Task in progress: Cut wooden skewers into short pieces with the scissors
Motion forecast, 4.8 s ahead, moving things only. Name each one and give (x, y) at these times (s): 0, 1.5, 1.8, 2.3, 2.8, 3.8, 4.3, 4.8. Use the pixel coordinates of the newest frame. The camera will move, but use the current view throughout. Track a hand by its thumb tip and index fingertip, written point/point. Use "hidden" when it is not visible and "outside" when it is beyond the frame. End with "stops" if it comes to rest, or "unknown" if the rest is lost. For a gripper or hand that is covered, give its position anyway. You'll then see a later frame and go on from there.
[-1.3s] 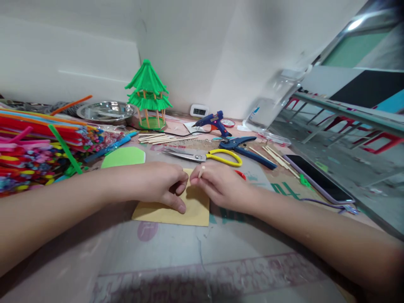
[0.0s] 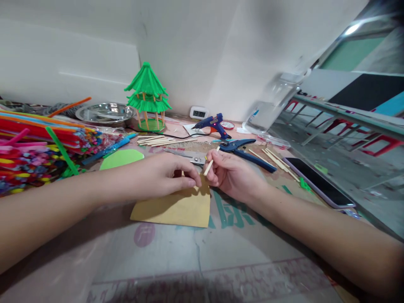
short wooden skewer piece: (208, 167) (210, 163) (206, 172) (198, 170) (201, 169) (201, 172) (202, 178) (211, 157)
left hand: (194, 184)/(197, 190) (197, 177)/(199, 186) (182, 189)/(174, 187) (181, 199)/(173, 194) stops
right hand: (209, 152)/(210, 161) (208, 152)/(206, 164) (202, 161)/(202, 175) (194, 178)/(192, 187) (195, 177)/(195, 186) (194, 174)/(196, 182) (196, 178)/(197, 186) (199, 158)/(204, 163)

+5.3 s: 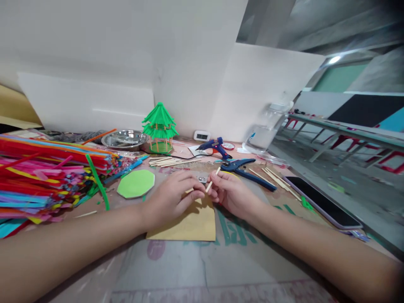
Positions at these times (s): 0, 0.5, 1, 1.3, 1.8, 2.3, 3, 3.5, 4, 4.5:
left hand: (204, 194)/(205, 196) (206, 195)/(202, 197) (204, 194)/(201, 199) (201, 193)/(201, 200) (202, 195)/(204, 197) (204, 197)/(204, 198) (202, 196)/(203, 200) (204, 198)/(205, 201) (194, 193)/(197, 196) (184, 209)/(184, 202)
right hand: (209, 177)/(210, 185) (208, 176)/(208, 183) (208, 176)/(208, 184) (207, 176)/(208, 185) (208, 176)/(209, 186) (208, 178)/(207, 185) (208, 179)/(208, 186) (206, 178)/(206, 185) (208, 177)/(207, 186) (202, 184)/(204, 188)

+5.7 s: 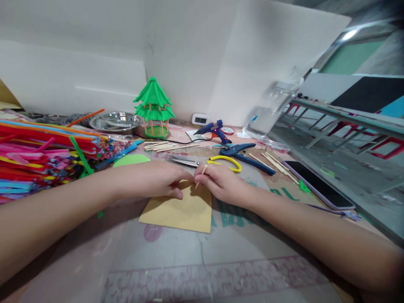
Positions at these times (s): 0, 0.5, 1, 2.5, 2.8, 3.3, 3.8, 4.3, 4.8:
wooden skewer: hidden hidden hidden hidden (168, 149) (176, 141) (212, 141) (232, 135) (201, 130)
right hand: (197, 173)/(198, 182) (197, 175)/(198, 183) (198, 173)/(199, 181) (204, 155)/(202, 160) (204, 157)/(201, 161) (210, 150)/(208, 157) (244, 126)/(240, 134) (244, 140)/(237, 130) (231, 178)/(208, 164)

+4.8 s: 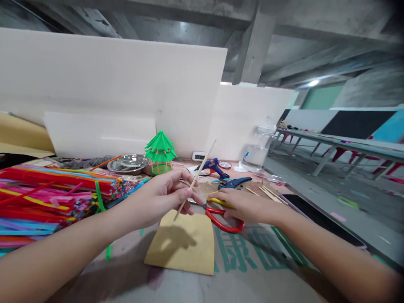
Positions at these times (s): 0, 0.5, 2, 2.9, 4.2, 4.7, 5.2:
scissors with red and yellow handles: (203, 204) (203, 190) (208, 192) (208, 194) (209, 195) (206, 204) (207, 202)
wooden skewer: (195, 179) (185, 177) (201, 175) (197, 174) (191, 183) (189, 199) (186, 195)
left hand: (200, 190)/(192, 189) (194, 176)/(189, 178) (186, 185)/(190, 186) (183, 185)/(185, 189) (194, 191)/(197, 167) (188, 208)/(203, 195) (190, 203)/(200, 193)
right hand: (229, 215)/(207, 202) (217, 206)/(202, 186) (209, 221)/(196, 197) (199, 215)/(204, 214) (201, 221)/(202, 217) (199, 237)/(198, 225) (200, 232)/(205, 227)

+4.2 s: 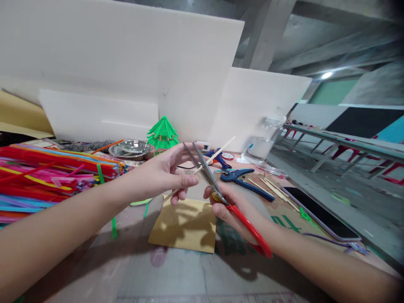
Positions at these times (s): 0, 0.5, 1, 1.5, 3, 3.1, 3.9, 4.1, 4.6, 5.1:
scissors with red and yellow handles: (213, 183) (210, 192) (211, 190) (207, 191) (206, 200) (206, 199) (205, 197) (206, 192) (209, 189) (206, 190)
wooden skewer: (199, 169) (198, 184) (195, 180) (189, 181) (188, 189) (188, 189) (190, 197) (171, 199) (145, 153) (176, 200)
short wooden skewer offcut: hidden hidden hidden hidden hidden hidden hidden hidden (162, 127) (196, 178)
left hand: (203, 177)/(205, 153) (197, 193)/(212, 180) (200, 188)/(209, 178) (195, 184)/(215, 167) (194, 194)/(216, 171) (194, 194)/(216, 171) (199, 203)/(225, 172) (197, 194)/(218, 166) (169, 138)/(176, 119) (197, 196)/(216, 176)
right hand: (207, 207)/(207, 203) (206, 222)/(203, 211) (206, 217)/(209, 213) (205, 221)/(206, 214) (201, 225)/(209, 219) (201, 225)/(207, 218) (200, 220)/(207, 215) (200, 219)/(217, 217) (212, 197)/(224, 194) (217, 187)/(207, 160)

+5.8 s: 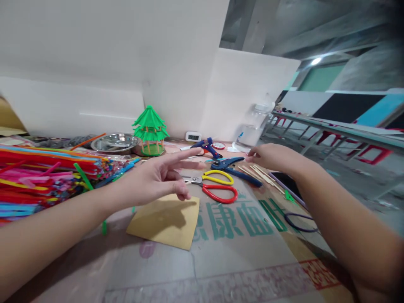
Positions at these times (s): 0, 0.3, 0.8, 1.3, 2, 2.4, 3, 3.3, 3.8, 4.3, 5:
yellow sandpaper sheet: (166, 220) (166, 220) (166, 220) (166, 220) (166, 220) (178, 217) stops
wooden skewer: (177, 183) (172, 199) (179, 197) (192, 182) (207, 171) (199, 188) (191, 205) (194, 195) stops
short wooden skewer offcut: (250, 162) (241, 170) stops
left hand: (188, 186)/(202, 150) (194, 181)/(207, 154) (188, 174)/(190, 175) (190, 175)/(189, 179) (175, 199)/(179, 197) (175, 227)/(180, 206) (176, 226)/(179, 210) (176, 226)/(179, 208) stops
right hand: (245, 157)/(249, 162) (198, 185)/(192, 180) (180, 207)/(176, 196) (191, 190)/(182, 192) (208, 161)/(205, 173) (195, 179)/(198, 191) (184, 200)/(188, 212) (188, 190)/(192, 202) (183, 198)/(185, 207) (185, 194)/(186, 203) (188, 190)/(191, 205)

